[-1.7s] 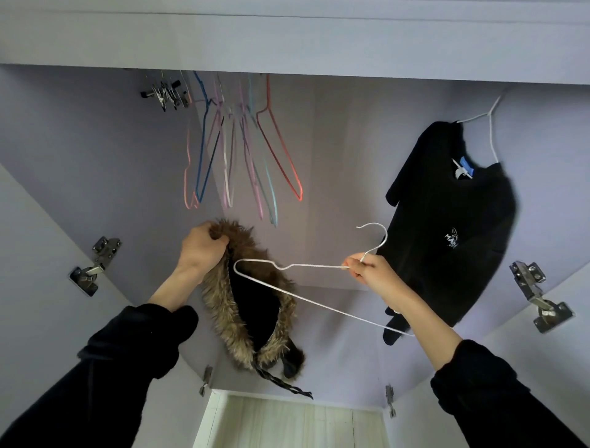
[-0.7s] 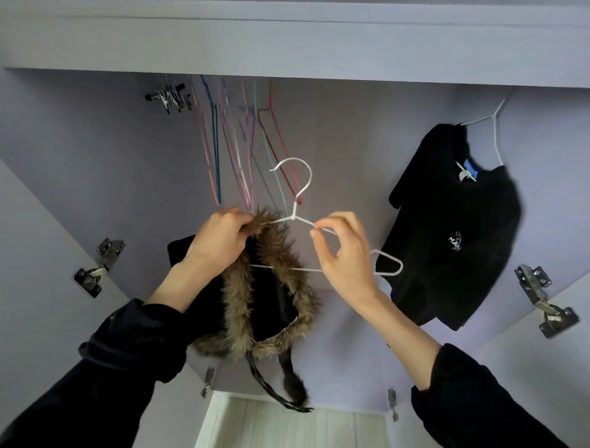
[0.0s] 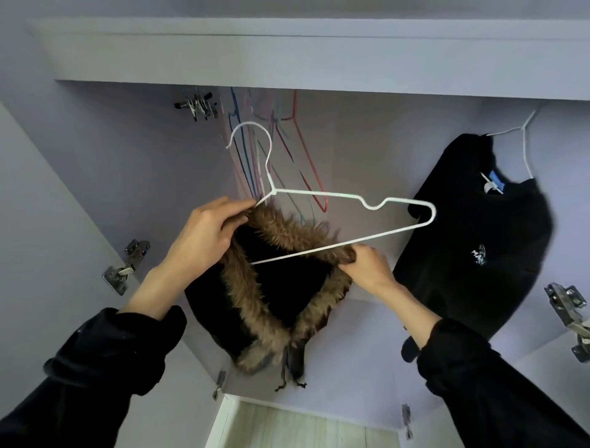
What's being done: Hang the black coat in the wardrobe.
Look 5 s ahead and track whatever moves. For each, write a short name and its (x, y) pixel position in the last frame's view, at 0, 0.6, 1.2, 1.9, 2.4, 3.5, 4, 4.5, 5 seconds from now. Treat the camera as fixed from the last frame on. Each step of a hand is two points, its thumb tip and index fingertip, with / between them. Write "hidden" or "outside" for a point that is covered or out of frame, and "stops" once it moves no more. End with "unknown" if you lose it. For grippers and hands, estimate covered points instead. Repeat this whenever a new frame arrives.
black coat with fur trim: (267, 291) (296, 302) (310, 304) (303, 309) (296, 314) (285, 316) (289, 320) (330, 314) (336, 322)
white wire hanger: (281, 214) (278, 241) (304, 249) (279, 263) (255, 260) (276, 257) (297, 266) (338, 251) (343, 265)
left hand: (241, 216)/(254, 197) (227, 247)/(244, 228) (270, 252)/(283, 239) (280, 236)/(284, 242) (255, 231)/(262, 236) (275, 230)/(277, 231) (307, 240)/(298, 236) (258, 250)/(252, 234) (251, 224)/(269, 211)
right hand: (338, 261)/(342, 255) (387, 235)/(373, 245) (397, 233)/(397, 220) (401, 245)/(395, 228) (391, 257)/(389, 246) (358, 268)/(356, 264) (318, 264)/(321, 272) (358, 243)/(354, 235) (361, 250)/(348, 244)

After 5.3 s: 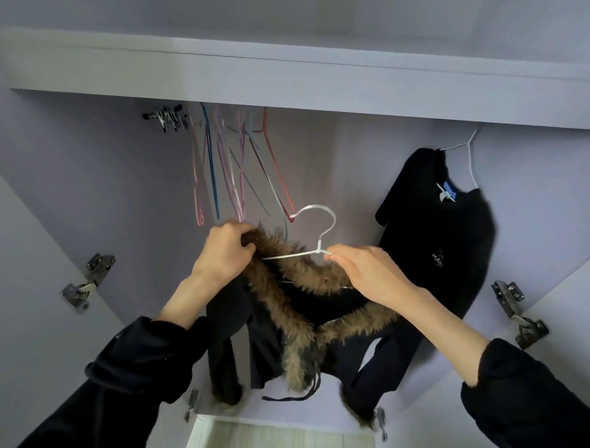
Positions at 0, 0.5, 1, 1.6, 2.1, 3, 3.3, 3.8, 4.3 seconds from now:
black coat with fur trim: (309, 323) (310, 288) (308, 310) (308, 312) (375, 321) (435, 244) (434, 243) (438, 252) (466, 271)
white wire hanger: (316, 263) (353, 233) (344, 248) (323, 246) (401, 255) (469, 146) (462, 146) (475, 147) (494, 157)
left hand: (248, 239)/(255, 228) (219, 229)/(216, 223) (221, 237)/(227, 226) (251, 243)/(257, 240) (325, 243)/(331, 233) (343, 150)/(402, 96) (343, 151)/(401, 94) (354, 172)/(394, 109) (486, 284)/(505, 250)
right hand: (333, 254)/(323, 257) (369, 220)/(352, 217) (358, 235)/(344, 238) (372, 249)/(365, 239) (422, 255)/(419, 264) (461, 152)/(454, 149) (457, 161)/(450, 159) (462, 186)/(469, 166) (583, 304)/(577, 278)

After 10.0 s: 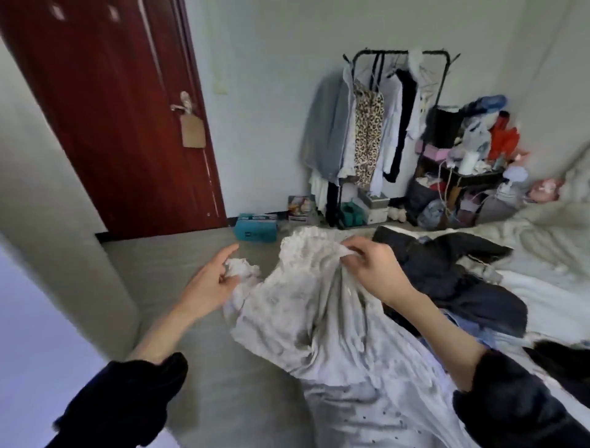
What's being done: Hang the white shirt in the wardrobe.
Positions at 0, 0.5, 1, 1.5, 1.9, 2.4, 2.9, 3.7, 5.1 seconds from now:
white patterned shirt: (318, 319) (134, 392) outside outside outside hidden hidden hidden hidden
left hand: (239, 276)/(240, 243) (11, 346)/(3, 346) outside unknown
right hand: (344, 256)/(338, 252) (64, 316)/(57, 326) outside outside unknown

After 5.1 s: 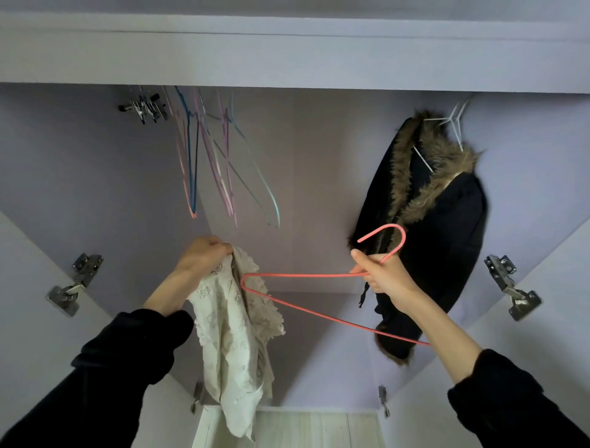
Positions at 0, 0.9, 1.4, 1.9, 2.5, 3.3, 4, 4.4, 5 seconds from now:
white patterned shirt: (235, 333) (248, 305) (230, 289) (224, 278) (256, 274) (265, 282) (272, 288) (290, 290) (295, 287)
coral red hanger: (355, 286) (297, 242) (288, 197) (223, 196) (262, 199) (270, 201) (264, 214) (292, 202) (294, 201)
left hand: (228, 249)/(229, 255) (259, 224)/(255, 221) (238, 178)/(238, 173) (169, 187)/(172, 179) (209, 188)/(212, 182) (217, 195)/(224, 187) (230, 203)/(236, 196) (239, 209)/(232, 197) (230, 200)/(236, 197)
right hand: (351, 251)/(350, 271) (311, 237)/(322, 233) (259, 258)/(269, 246) (325, 229)/(326, 218) (350, 202)/(353, 212) (324, 208)/(324, 205) (322, 207)/(324, 214) (351, 206)/(353, 212) (371, 208)/(370, 205)

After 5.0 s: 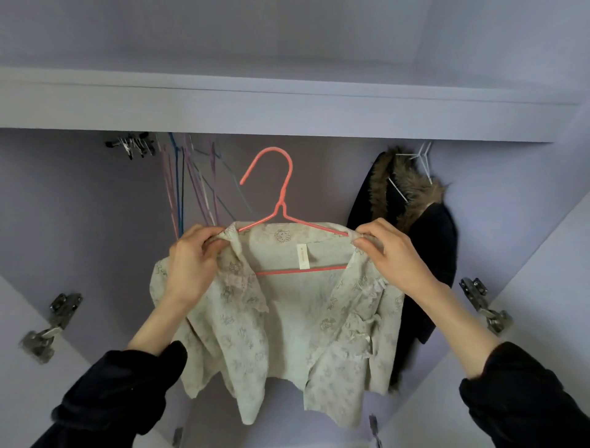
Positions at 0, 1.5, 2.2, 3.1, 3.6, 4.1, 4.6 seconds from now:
white patterned shirt: (286, 319) (347, 358) (357, 272) (373, 264) (369, 261) (369, 261) hidden
coral red hanger: (283, 236) (360, 274) (387, 176) (394, 174) (423, 155) hidden hidden
left hand: (220, 235)/(226, 231) (273, 245)/(291, 218) (274, 175)/(314, 117) (281, 182)/(311, 118) (380, 256)/(390, 224) outside unknown
right hand: (354, 239)/(354, 236) (365, 260)/(363, 264) (385, 176)/(382, 168) (403, 184)/(398, 169) (463, 254)/(458, 227) outside unknown

